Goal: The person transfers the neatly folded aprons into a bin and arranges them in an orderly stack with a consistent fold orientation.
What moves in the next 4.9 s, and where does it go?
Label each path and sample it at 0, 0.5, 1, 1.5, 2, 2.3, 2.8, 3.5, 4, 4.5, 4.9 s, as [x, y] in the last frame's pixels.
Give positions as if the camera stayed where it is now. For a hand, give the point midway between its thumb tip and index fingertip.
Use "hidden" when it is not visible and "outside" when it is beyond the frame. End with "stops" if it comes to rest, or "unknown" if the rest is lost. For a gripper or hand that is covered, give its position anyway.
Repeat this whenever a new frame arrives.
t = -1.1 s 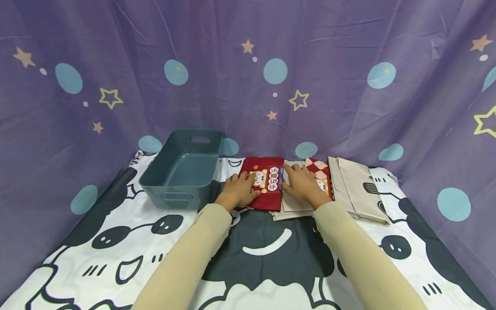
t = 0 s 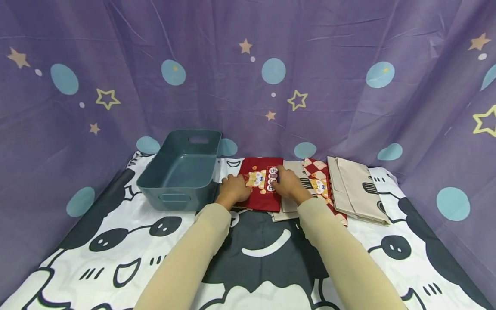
red folded apron with cartoon dog print: [260, 183] [259, 182] [259, 183] [259, 183] [259, 182] [259, 182] [259, 180] [263, 176] [264, 171] [266, 166] [267, 162]
left hand: [239, 185] [234, 186] [232, 183] [232, 180] [233, 182] [237, 180] [238, 179] [239, 175] [239, 171] [241, 165] [241, 162]
right hand: [270, 174] [273, 176] [274, 176] [273, 176] [273, 175] [273, 175] [273, 173] [277, 168] [280, 164] [282, 157] [283, 154]

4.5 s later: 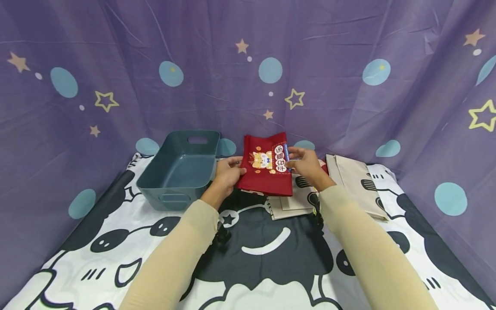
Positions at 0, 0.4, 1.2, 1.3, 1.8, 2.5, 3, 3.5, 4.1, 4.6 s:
red folded apron with cartoon dog print: [264, 164] [266, 161] [260, 154] [257, 153] [246, 151] [226, 152] [213, 152] [201, 153] [192, 154] [186, 155]
left hand: [240, 164] [240, 161] [232, 153] [230, 152] [219, 151] [198, 149] [185, 150] [175, 151] [167, 150] [161, 150]
right hand: [281, 156] [282, 152] [276, 144] [275, 144] [264, 143] [246, 143] [234, 143] [223, 143] [215, 146] [205, 150]

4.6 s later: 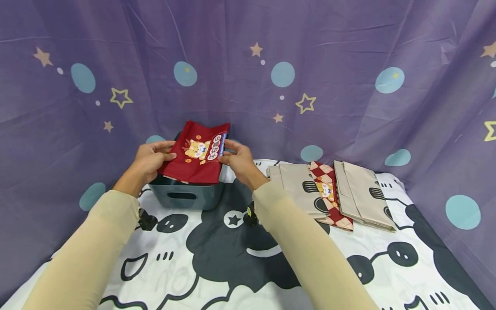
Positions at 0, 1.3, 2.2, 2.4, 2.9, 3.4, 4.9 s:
red folded apron with cartoon dog print: [197, 153] [195, 158] [198, 174] stops
left hand: [171, 148] [170, 150] [177, 152] [180, 153] [192, 153] [211, 154] [252, 174]
right hand: [215, 149] [214, 149] [217, 148] [219, 147] [226, 149] [233, 152] [278, 169]

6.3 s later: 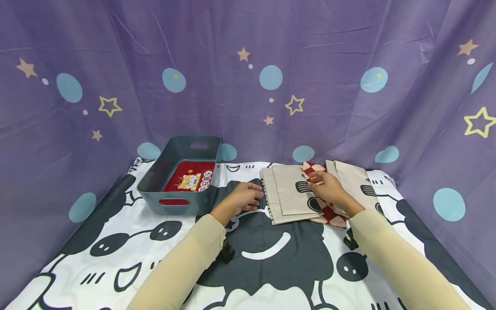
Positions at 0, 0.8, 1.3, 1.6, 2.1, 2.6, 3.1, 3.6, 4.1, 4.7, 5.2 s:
beige folded apron with utensil print: [291, 194] [291, 194] [291, 193] [290, 192] [288, 191] [288, 189] [289, 187] [291, 185] [291, 181] [286, 174] [284, 169]
left hand: [257, 192] [263, 192] [264, 193] [262, 192] [265, 192] [268, 193] [266, 189] [268, 186] [266, 181] [262, 173] [259, 168]
right hand: [304, 181] [303, 185] [302, 188] [300, 188] [299, 186] [297, 186] [297, 183] [299, 179] [298, 174] [296, 167] [293, 162]

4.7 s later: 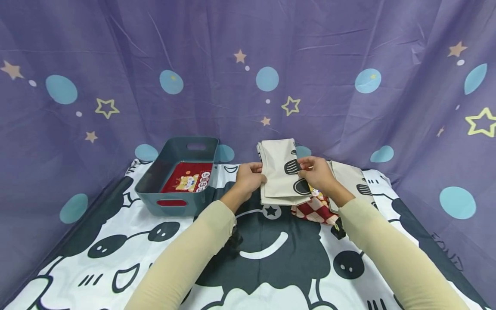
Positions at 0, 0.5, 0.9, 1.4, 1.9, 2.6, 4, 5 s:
beige folded apron with utensil print: [282, 172] [279, 167] [273, 165] [263, 164] [252, 163] [228, 166] [190, 155] [180, 156]
left hand: [259, 173] [256, 169] [250, 167] [241, 166] [231, 163] [209, 163] [173, 153] [163, 154]
right hand: [293, 167] [290, 162] [285, 160] [276, 160] [266, 159] [246, 159] [211, 148] [199, 155]

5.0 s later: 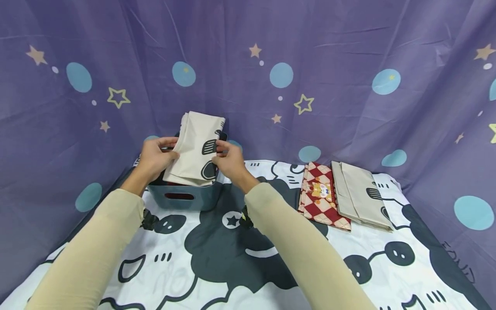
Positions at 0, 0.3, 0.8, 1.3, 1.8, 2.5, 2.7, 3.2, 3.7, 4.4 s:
beige folded apron with utensil print: [197, 149] [195, 150] [195, 152] [202, 174] stops
left hand: [173, 147] [173, 149] [172, 150] [170, 153] [177, 153] [190, 155] [194, 156] [201, 158] [215, 158] [236, 162]
right hand: [209, 150] [209, 153] [209, 153] [209, 154] [212, 153] [222, 154] [226, 154] [237, 159] [248, 164] [268, 166]

